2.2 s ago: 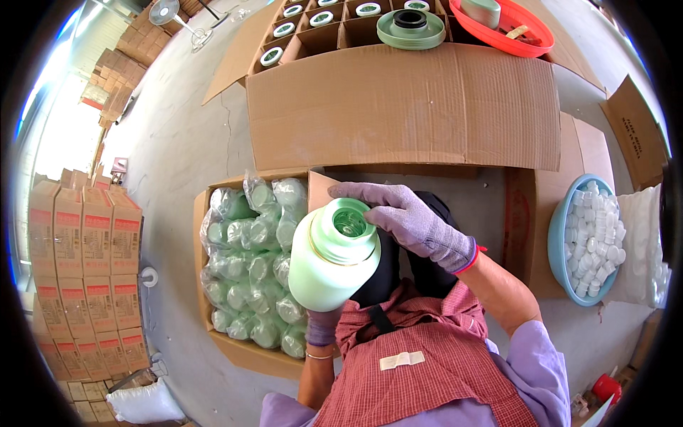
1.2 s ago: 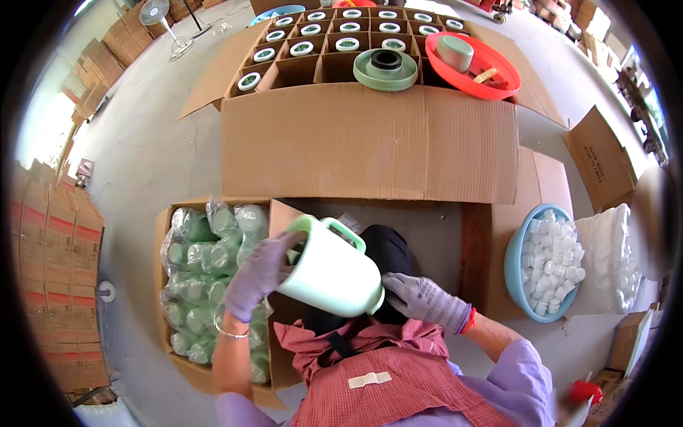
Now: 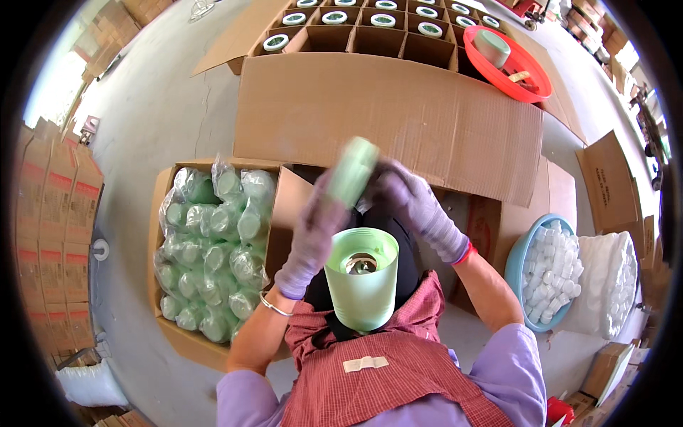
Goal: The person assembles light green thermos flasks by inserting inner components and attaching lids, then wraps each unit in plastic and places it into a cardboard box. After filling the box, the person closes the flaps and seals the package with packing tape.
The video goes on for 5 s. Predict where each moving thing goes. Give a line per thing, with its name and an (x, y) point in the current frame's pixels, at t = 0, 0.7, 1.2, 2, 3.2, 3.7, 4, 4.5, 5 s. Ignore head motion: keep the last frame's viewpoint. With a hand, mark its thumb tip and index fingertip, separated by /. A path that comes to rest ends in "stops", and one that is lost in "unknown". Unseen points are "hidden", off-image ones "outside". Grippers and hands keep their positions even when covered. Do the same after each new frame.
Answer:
light green thermos body: (362, 283) (362, 283) (370, 293) (397, 272) (402, 238) (328, 246) stops
green thermos base with black screw: (351, 176) (351, 240) (376, 256) (452, 275) (458, 240) (354, 226) (357, 227) (353, 222) (346, 216)
red-handled tightening tool: (526, 83) (526, 83) (526, 83) (526, 83) (526, 83) (526, 83) (517, 82) (529, 68) (505, 117)
left hand: (346, 203)/(347, 172) (351, 271)/(355, 231) (349, 260)/(355, 235) (364, 263)/(379, 252) (378, 238)/(381, 226) (276, 230)/(282, 222) (281, 231)/(283, 222) (278, 224)/(285, 218) (285, 219)/(296, 223)
right hand: (370, 204)/(368, 163) (394, 197)/(388, 197) (377, 250)/(366, 230) (442, 250)/(433, 225) (446, 214)/(428, 192) (526, 89)/(522, 78) (520, 94)/(510, 72) (534, 82)/(529, 71) (504, 103)/(489, 105)

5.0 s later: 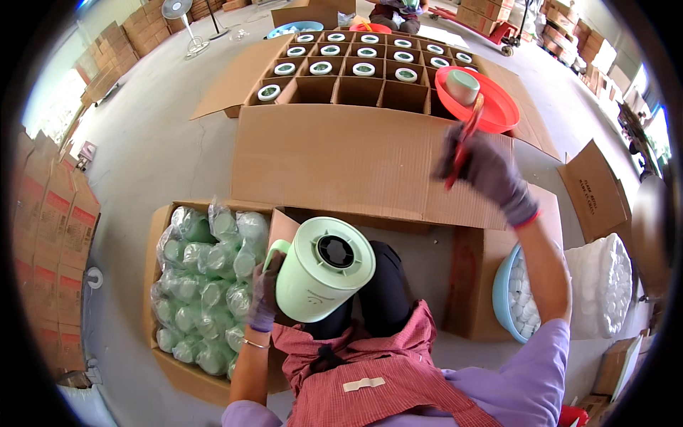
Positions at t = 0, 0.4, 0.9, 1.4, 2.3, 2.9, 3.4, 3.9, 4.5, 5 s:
light green thermos body: (318, 275) (339, 301) (360, 296) (358, 321) (315, 268) (336, 260) (324, 245) (307, 214) (303, 239) (358, 320)
green thermos base with black screw: (335, 252) (364, 283) (389, 277) (370, 293) (278, 228) hidden hidden hidden (233, 256) hidden
red-handled tightening tool: (461, 153) (384, 287) (395, 270) (441, 147) (496, 108) stops
white thermos stopper: hidden hidden hidden hidden hidden (447, 276) (395, 238) (371, 199) hidden hidden
light green cup lid: (462, 86) (462, 86) (462, 86) (462, 86) (462, 86) (462, 86) (462, 86) (468, 84) (383, 201) (361, 275)
left hand: (280, 257)/(290, 260) (327, 276)/(340, 268) (319, 274)/(328, 281) (325, 315)/(335, 284) (305, 302)/(304, 296) (326, 300)/(338, 299) (315, 285)/(327, 278) (297, 259)/(307, 249) (296, 276)/(286, 258) (292, 310)/(299, 297)
right hand: (465, 139)/(452, 143) (400, 290)/(395, 285) (393, 279)/(398, 256) (434, 156)/(437, 147) (517, 264)/(528, 248) (449, 280)/(463, 248) (371, 253)/(396, 209) (461, 86)/(475, 67) (394, 197)/(369, 189) (353, 284)/(356, 251)

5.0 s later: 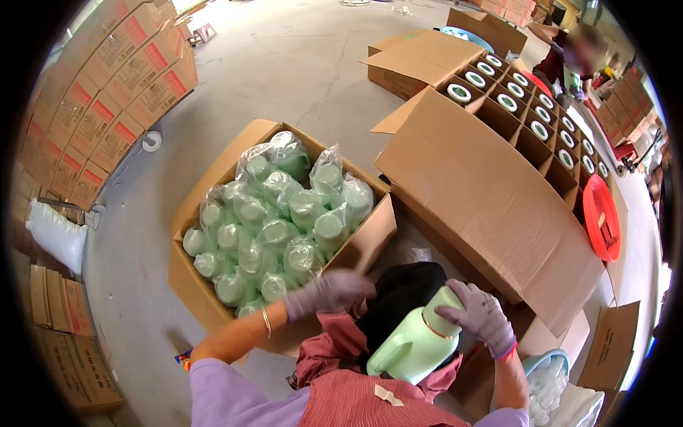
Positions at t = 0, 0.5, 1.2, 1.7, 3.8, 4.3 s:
light green thermos body: (414, 345) (424, 326) (408, 345) (408, 345) (286, 160) (298, 161)
light green cup lid: (446, 309) (458, 317) (440, 313) (440, 313) hidden hidden
clear plastic bag: (288, 152) (295, 153) (270, 94) (388, 151) (278, 160) (297, 160)
left hand: (355, 300)/(370, 292) (307, 166)/(302, 163) (167, 70)/(189, 44) (381, 213)/(370, 184) (298, 180)/(298, 180) (296, 132)/(294, 132)
right hand: (438, 314)/(451, 284) (477, 300)/(474, 279) (405, 223)/(415, 173) (412, 176)/(409, 182) (380, 276)/(376, 262) (368, 272)/(363, 256)

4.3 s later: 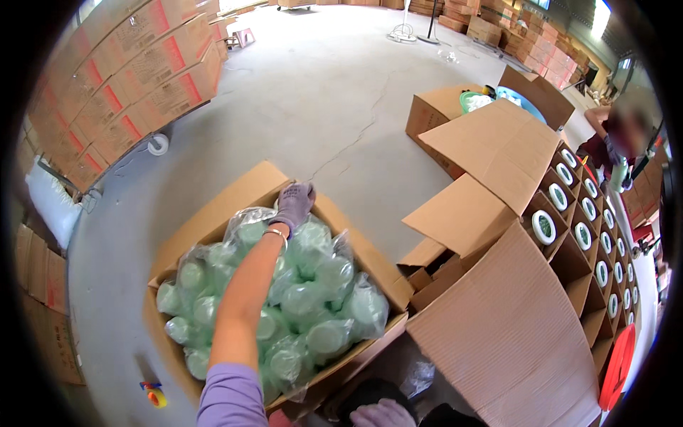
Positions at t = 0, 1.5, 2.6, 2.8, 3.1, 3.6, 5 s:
light green thermos body: hidden (287, 203) (296, 224) (389, 422) outside outside outside
light green cup lid: hidden hidden (283, 137) (420, 387) outside hidden hidden
left hand: (312, 199)/(310, 196) (311, 202)/(310, 202) (250, 236)/(255, 234) (314, 407)/(325, 410) outside outside outside
right hand: outside/(360, 417) outside/(399, 424) outside/(407, 417) outside outside unknown

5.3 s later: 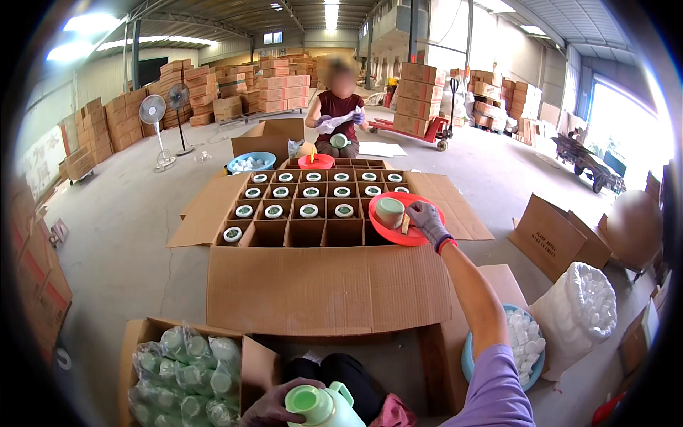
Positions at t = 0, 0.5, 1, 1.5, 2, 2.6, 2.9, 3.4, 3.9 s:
light green thermos body: (324, 409) (277, 379) (285, 378) (280, 375) (284, 381) (270, 377) (252, 347) (238, 336) (238, 335)
small knife with tan handle: (406, 223) (406, 223) (406, 223) (404, 227) (408, 227) (373, 285) (332, 343) (307, 362) (352, 403)
left hand: (310, 423)/(320, 386) (282, 404)/(256, 361) (289, 403)/(261, 359) (284, 401)/(260, 352) (292, 406)/(270, 363) (278, 399)/(248, 357) (285, 373)/(261, 339) (288, 372)/(282, 355) (283, 374)/(271, 367)
right hand: (405, 208)/(409, 211) (414, 205)/(415, 208) (410, 211)/(411, 211) (403, 230)/(403, 225) (416, 229)/(405, 226) (411, 207)/(409, 202) (347, 340)/(337, 326) (318, 375)/(328, 370) (301, 388)/(308, 403)

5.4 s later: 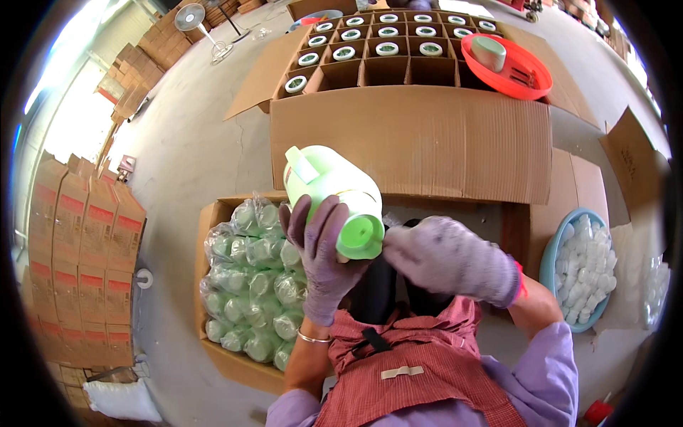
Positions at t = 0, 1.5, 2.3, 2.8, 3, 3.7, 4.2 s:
light green thermos body: (336, 197) (393, 295) (384, 288) (383, 285) (398, 287) stops
green thermos base with black screw: hidden (392, 263) (354, 209) (363, 117) (396, 67) (404, 63) (404, 63)
silver glass thermos liner: (296, 84) (296, 84) (296, 84) (296, 84) (296, 84) (266, 75) (354, 194)
left hand: (374, 238)/(343, 208) (352, 244)/(366, 230) (331, 226)/(362, 212) (391, 243)/(397, 220) (411, 257)/(418, 235) (282, 171)/(294, 155) (303, 192)/(328, 173)
right hand: (393, 251)/(404, 253) (424, 284)/(421, 246) (389, 249)/(386, 198) (396, 118)/(398, 105) (386, 62)/(396, 50) (291, 69)/(272, 42) (405, 233)/(387, 204)

